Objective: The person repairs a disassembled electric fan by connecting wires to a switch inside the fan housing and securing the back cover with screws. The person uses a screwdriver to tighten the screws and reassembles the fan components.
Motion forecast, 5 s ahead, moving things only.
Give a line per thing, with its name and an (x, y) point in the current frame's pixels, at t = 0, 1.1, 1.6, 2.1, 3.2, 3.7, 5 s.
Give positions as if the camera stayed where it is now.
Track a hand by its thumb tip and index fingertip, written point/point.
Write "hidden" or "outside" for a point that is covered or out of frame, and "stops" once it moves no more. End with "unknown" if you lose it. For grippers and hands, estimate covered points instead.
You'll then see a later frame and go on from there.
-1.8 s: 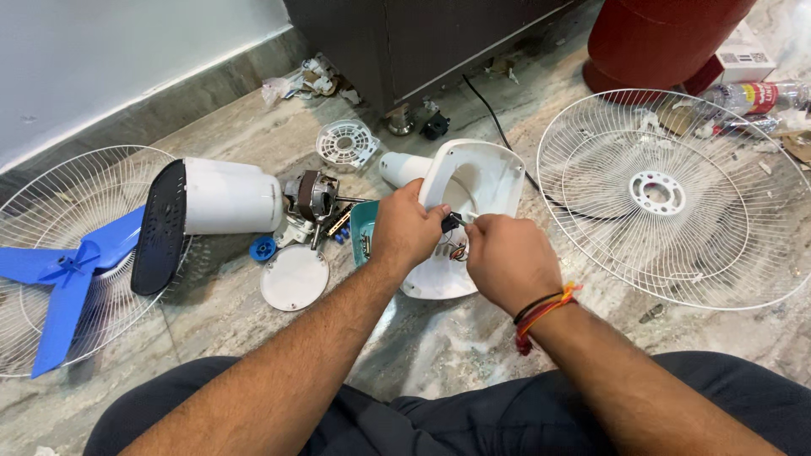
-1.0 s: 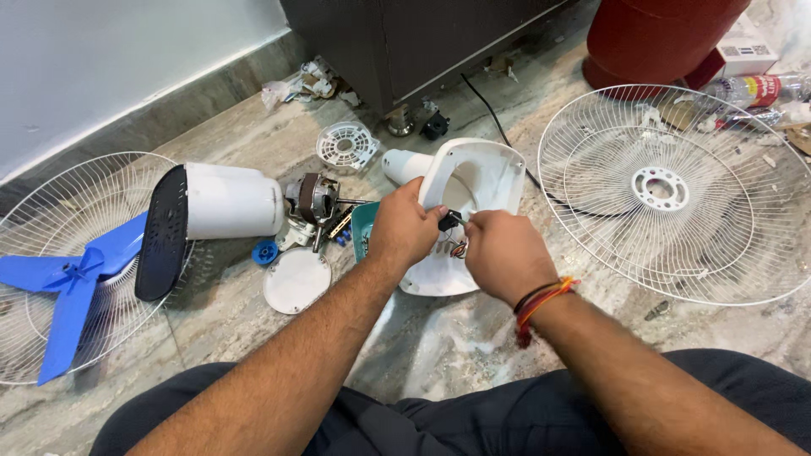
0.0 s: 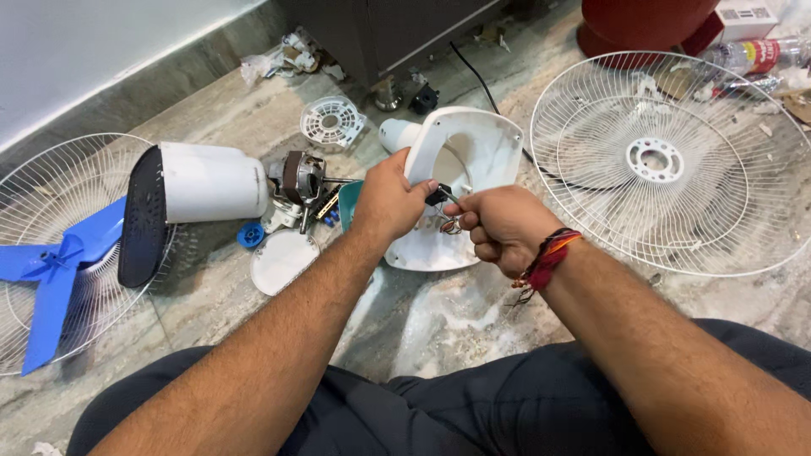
left hand: (434, 185)/(426, 161) (422, 197)/(425, 151) (430, 201)/(423, 158) (440, 203)/(412, 166) (438, 201)/(411, 163) (438, 199)/(411, 160) (437, 195)/(412, 157)
right hand: (466, 201)/(453, 212) (460, 202)/(464, 197) (466, 199)/(462, 193) (465, 198)/(464, 192) (462, 195)/(465, 198) (458, 200)/(461, 207) (463, 208)/(458, 194)

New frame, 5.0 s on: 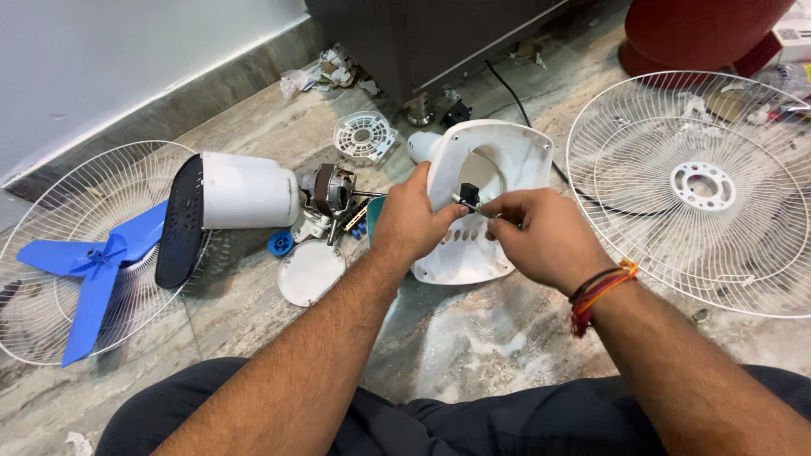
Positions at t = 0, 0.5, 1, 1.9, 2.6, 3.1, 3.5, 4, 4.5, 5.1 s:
green-handled screwdriver: (483, 212) (481, 214) (475, 207) (478, 208) (478, 205) (476, 205) (478, 204) (482, 206) (482, 211) (537, 184)
right hand: (490, 228)/(485, 214) (491, 212)/(489, 216) (484, 210)/(484, 211) (487, 207)/(485, 218) (488, 203)/(484, 215) (486, 203)/(482, 215) (486, 213)/(491, 220) (488, 214)/(490, 213) (482, 215)/(486, 217) (540, 191)/(533, 201)

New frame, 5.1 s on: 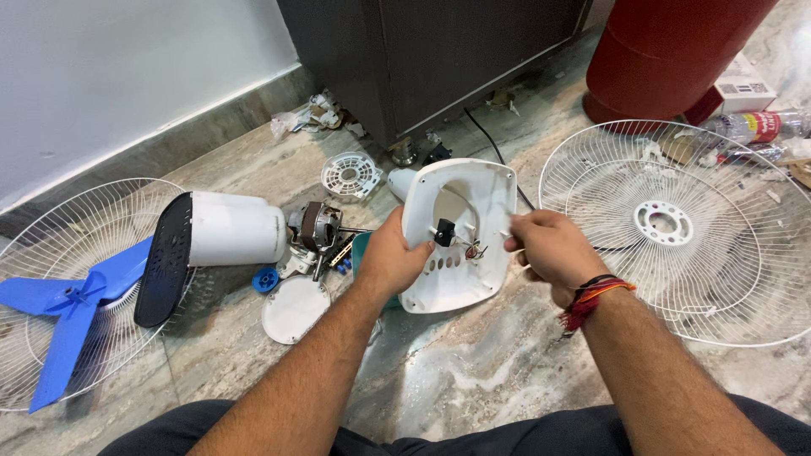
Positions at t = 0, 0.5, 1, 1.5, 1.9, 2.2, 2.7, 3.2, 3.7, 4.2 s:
white plastic fan base housing: (459, 233) (479, 234) (487, 233) (492, 228) (475, 230) (488, 228) stops
green-handled screwdriver: (512, 222) (549, 225) (563, 209) (571, 197) (535, 207) (481, 234) (454, 275) (471, 269) (463, 275) (427, 321)
teal plastic container: (361, 253) (361, 253) (361, 253) (361, 253) (361, 253) (362, 268) (371, 277) (370, 269) stops
left hand: (432, 245)/(418, 211) (447, 253)/(433, 216) (402, 303)/(409, 245) (342, 266)/(347, 241) (340, 256)/(342, 244) (347, 262)/(344, 239) (363, 275)/(376, 238) (356, 270)/(359, 235) (352, 261)/(351, 235) (290, 212)/(285, 204)
right hand: (516, 228)/(509, 238) (525, 234)/(532, 223) (547, 217)/(552, 211) (536, 204)/(553, 196) (510, 206)/(518, 220) (463, 245)/(464, 258) (434, 281)/(435, 276) (451, 278)/(457, 272) (448, 284)/(453, 281) (433, 330)/(433, 325)

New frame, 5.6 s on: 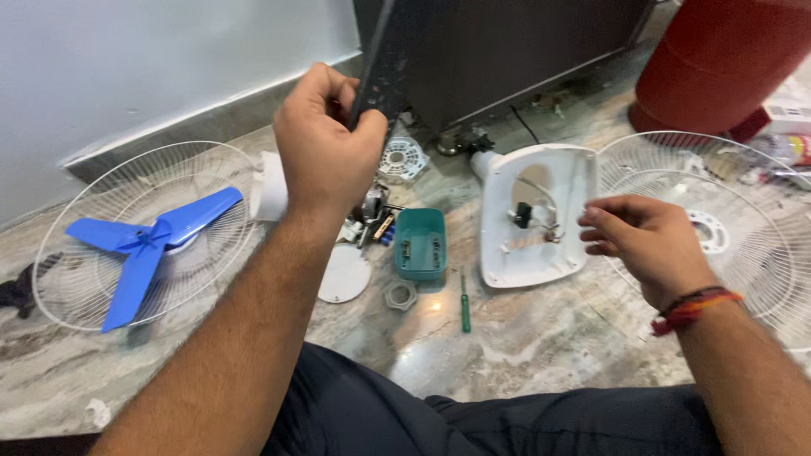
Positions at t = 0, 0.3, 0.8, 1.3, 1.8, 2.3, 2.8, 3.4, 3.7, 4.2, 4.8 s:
white plastic fan base housing: (537, 215) (537, 215) (537, 215) (528, 151) (518, 153) (527, 153) (512, 158) (516, 152) (518, 151) (505, 140) (506, 138)
black vented cover plate: (387, 61) (518, 103) (547, 237) (547, 223) (536, 223) (536, 233) (547, 223) (540, 216) (537, 217) (509, 208) (510, 208)
left hand: (363, 114)/(349, 118) (464, 145)/(438, 138) (494, 232)/(485, 232) (503, 233)/(484, 231) (497, 216)/(484, 158) (496, 215)/(487, 157) (487, 207)/(482, 159) (498, 210)/(488, 154) (495, 211)/(487, 157) (472, 221)/(453, 169) (447, 219)/(437, 204)
right hand: (593, 211)/(586, 206) (581, 196)/(584, 175) (599, 201)/(601, 185) (577, 195)/(600, 164) (583, 185)/(594, 180) (585, 255)/(607, 250) (606, 230)/(597, 221) (582, 221)/(598, 193) (570, 221)/(578, 186) (548, 218)/(556, 196) (547, 237)/(581, 202)

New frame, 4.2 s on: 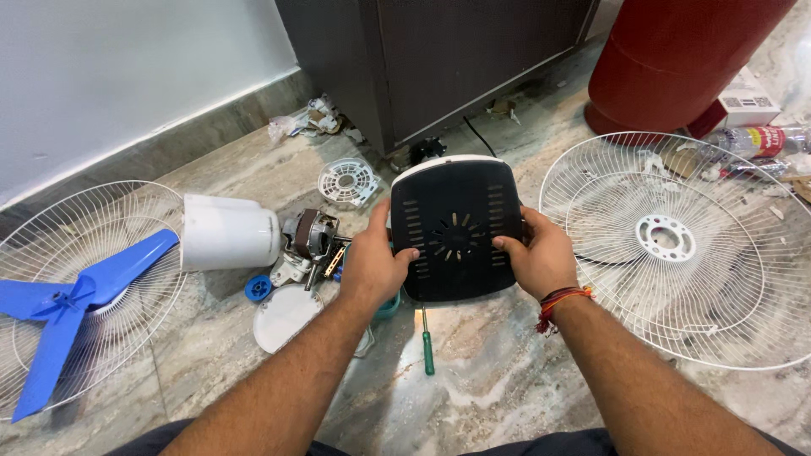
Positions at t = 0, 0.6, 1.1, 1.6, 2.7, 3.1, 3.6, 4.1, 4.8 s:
left hand: (415, 255)/(389, 200) (389, 255)/(378, 239) (342, 276)/(332, 264) (331, 291)/(328, 287) (334, 269)/(324, 270) (402, 214)/(386, 178) (405, 201)/(405, 174) (405, 202)/(408, 175) (407, 196)/(404, 175)
right hand: (496, 242)/(504, 216) (499, 260)/(532, 218) (471, 267)/(482, 265) (362, 285)/(362, 278) (432, 266)/(436, 264) (516, 242)/(513, 240) (413, 197)/(409, 197) (415, 189)/(412, 190) (419, 212)/(434, 224)

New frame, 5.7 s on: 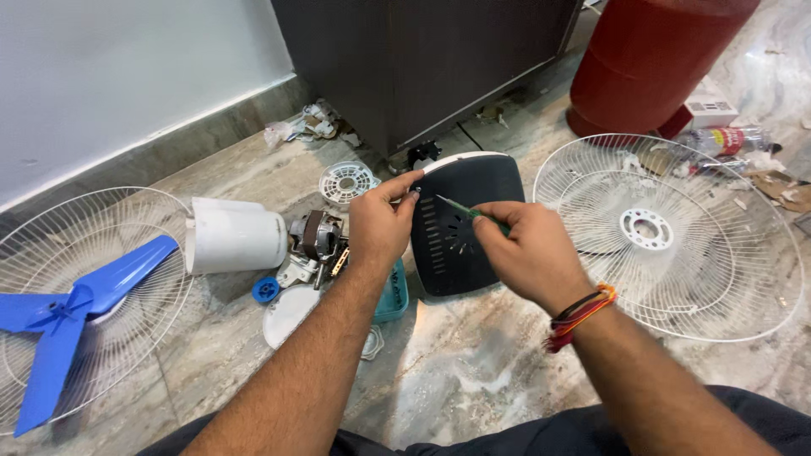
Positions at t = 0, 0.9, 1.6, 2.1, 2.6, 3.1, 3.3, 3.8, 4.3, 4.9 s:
green-handled screwdriver: (479, 215) (449, 210) (437, 200) (429, 200) (436, 199) (428, 199) (425, 197) (421, 198) (432, 201) (430, 198)
right hand: (479, 219)/(475, 213) (446, 217)/(450, 216) (440, 204)/(459, 197) (429, 204)/(446, 196) (436, 199)/(453, 198) (432, 200)/(447, 197) (438, 193)/(457, 208) (433, 193)/(449, 198) (441, 188)/(457, 195) (433, 193)/(439, 210)

